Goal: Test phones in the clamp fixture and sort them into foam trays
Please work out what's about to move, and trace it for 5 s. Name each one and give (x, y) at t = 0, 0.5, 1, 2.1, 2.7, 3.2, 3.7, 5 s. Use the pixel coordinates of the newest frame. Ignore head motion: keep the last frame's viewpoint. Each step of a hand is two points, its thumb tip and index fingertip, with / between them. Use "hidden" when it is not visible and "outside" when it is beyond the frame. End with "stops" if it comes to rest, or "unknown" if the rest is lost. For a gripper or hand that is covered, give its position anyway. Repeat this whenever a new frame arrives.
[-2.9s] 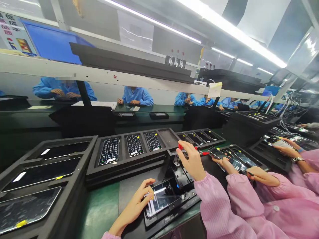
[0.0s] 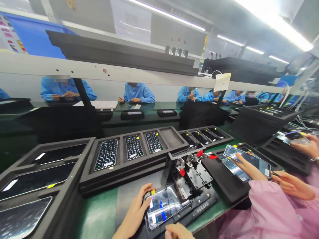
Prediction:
smartphone with yellow sticker: (163, 206) (163, 206) (163, 207) (162, 207) (162, 207) (163, 207) (169, 203) (172, 200)
red toggle clamp lever: (182, 173) (182, 171) (182, 171) (182, 172) (183, 172) (183, 172) (186, 152) (186, 152)
red toggle clamp lever: (200, 154) (200, 154) (200, 154) (200, 154) (200, 154) (200, 154) (201, 152) (193, 166)
black sliding fixture plate: (165, 213) (165, 213) (165, 213) (164, 213) (164, 214) (165, 214) (171, 210) (174, 207)
left hand: (149, 196)/(151, 184) (150, 195)/(152, 185) (150, 196)/(152, 186) (151, 197)/(153, 186) (151, 231)/(148, 188) (148, 238)/(149, 193) (159, 235)/(159, 191) (169, 235)/(161, 188)

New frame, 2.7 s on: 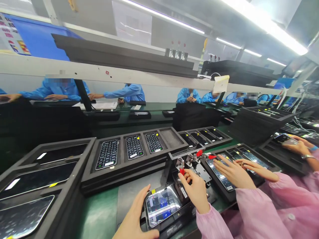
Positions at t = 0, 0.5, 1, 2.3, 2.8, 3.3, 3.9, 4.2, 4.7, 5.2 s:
smartphone with yellow sticker: (162, 206) (163, 205) (169, 202) (172, 199) (172, 201) (173, 200) (172, 199) (173, 198) (173, 199) (185, 195)
red toggle clamp lever: (182, 171) (182, 171) (185, 151) stops
red toggle clamp lever: (199, 153) (199, 153) (200, 152) (193, 166) (193, 167) (192, 167) (192, 166) (192, 166) (200, 156) (200, 156)
black sliding fixture plate: (164, 212) (165, 212) (171, 209) (174, 206) (174, 208) (175, 207) (174, 206) (175, 205) (176, 206) (190, 201)
left hand: (151, 229)/(149, 188) (149, 237)/(150, 192) (159, 233)/(159, 190) (169, 233)/(161, 188) (169, 238)/(161, 188) (168, 235)/(161, 188) (165, 226)/(162, 187) (164, 226)/(162, 188) (171, 228)/(165, 187) (179, 219)/(175, 185)
right hand: (181, 174)/(182, 174) (180, 173)/(182, 177) (199, 156)/(200, 148) (189, 167)/(193, 170) (187, 168)/(192, 171) (188, 167)/(191, 173) (189, 166)/(193, 173) (189, 166)/(193, 173) (200, 166)/(204, 176) (217, 167)/(216, 163)

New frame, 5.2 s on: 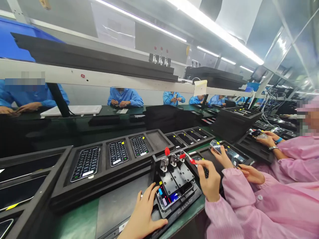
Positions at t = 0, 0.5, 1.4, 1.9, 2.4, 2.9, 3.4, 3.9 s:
smartphone with yellow sticker: (170, 196) (169, 195) (168, 196) (168, 196) (168, 196) (168, 196) (166, 198) (112, 233)
red toggle clamp lever: (193, 161) (185, 162) (184, 163) (184, 162) (184, 161) (184, 161) (190, 150) (190, 150)
black sliding fixture plate: (174, 201) (172, 200) (171, 201) (171, 201) (171, 201) (171, 201) (169, 203) outside
left hand: (164, 221)/(160, 187) (162, 219)/(160, 186) (161, 224)/(160, 186) (161, 223)/(160, 185) (162, 220)/(160, 185) (163, 218)/(158, 184) (159, 222)/(156, 185) (81, 233)/(82, 213)
right hand: (196, 165)/(196, 161) (187, 167)/(189, 162) (185, 163)/(182, 168) (185, 163)/(183, 168) (185, 163)/(183, 168) (185, 163)/(183, 168) (200, 161)/(194, 167) (129, 238)/(131, 207)

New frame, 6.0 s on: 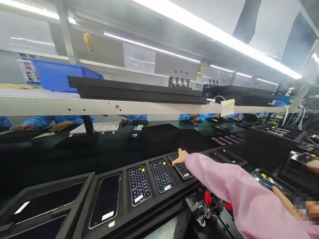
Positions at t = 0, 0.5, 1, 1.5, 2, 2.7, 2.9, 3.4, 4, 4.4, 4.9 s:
smartphone with yellow sticker: (201, 168) (201, 168) (201, 168) (204, 147) (160, 150) (103, 192) (108, 187) (111, 192) (106, 175) outside outside
black foam tray of phones: (223, 157) (223, 157) (221, 163) (218, 153) (180, 159) (147, 190) (147, 186) (149, 197) stops
right hand: (173, 165)/(179, 152) (185, 143)/(187, 145) (209, 174)/(208, 171) (222, 161)/(217, 158) (179, 166)/(177, 160) (111, 227)/(109, 217) (110, 232)/(104, 220) (130, 188)/(143, 169) (119, 205)/(123, 182) outside outside

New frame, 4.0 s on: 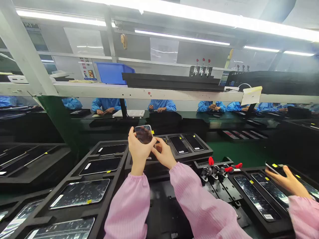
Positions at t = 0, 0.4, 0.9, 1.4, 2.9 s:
smartphone with yellow sticker: (144, 134) (170, 208) (168, 216) (170, 216) (193, 208)
red toggle clamp lever: (211, 161) (211, 161) (211, 161) (211, 160) (207, 182)
black sliding fixture plate: (167, 219) (167, 219) (167, 219) (173, 224) (195, 218)
left hand: (152, 138)/(132, 127) (153, 203)/(153, 192) (157, 200)/(160, 194) (159, 205)/(159, 200) (177, 194)/(179, 185)
right hand: (151, 149)/(153, 140) (178, 203)/(167, 199) (169, 212)/(165, 197) (200, 168)/(200, 169) (198, 229)/(199, 219)

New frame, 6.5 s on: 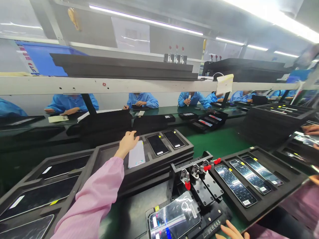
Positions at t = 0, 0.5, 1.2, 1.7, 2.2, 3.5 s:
red toggle clamp lever: (187, 185) (187, 185) (187, 185) (188, 185) (188, 162) (188, 162)
red toggle clamp lever: (207, 168) (207, 168) (207, 168) (207, 168) (209, 165) (196, 180)
black sliding fixture plate: (175, 224) (175, 224) (175, 224) (175, 224) (179, 229) (178, 218)
left hand: (140, 139)/(138, 134) (160, 146)/(162, 142) (153, 144)/(158, 139) outside/(150, 197) outside/(161, 203) (158, 140)/(155, 137)

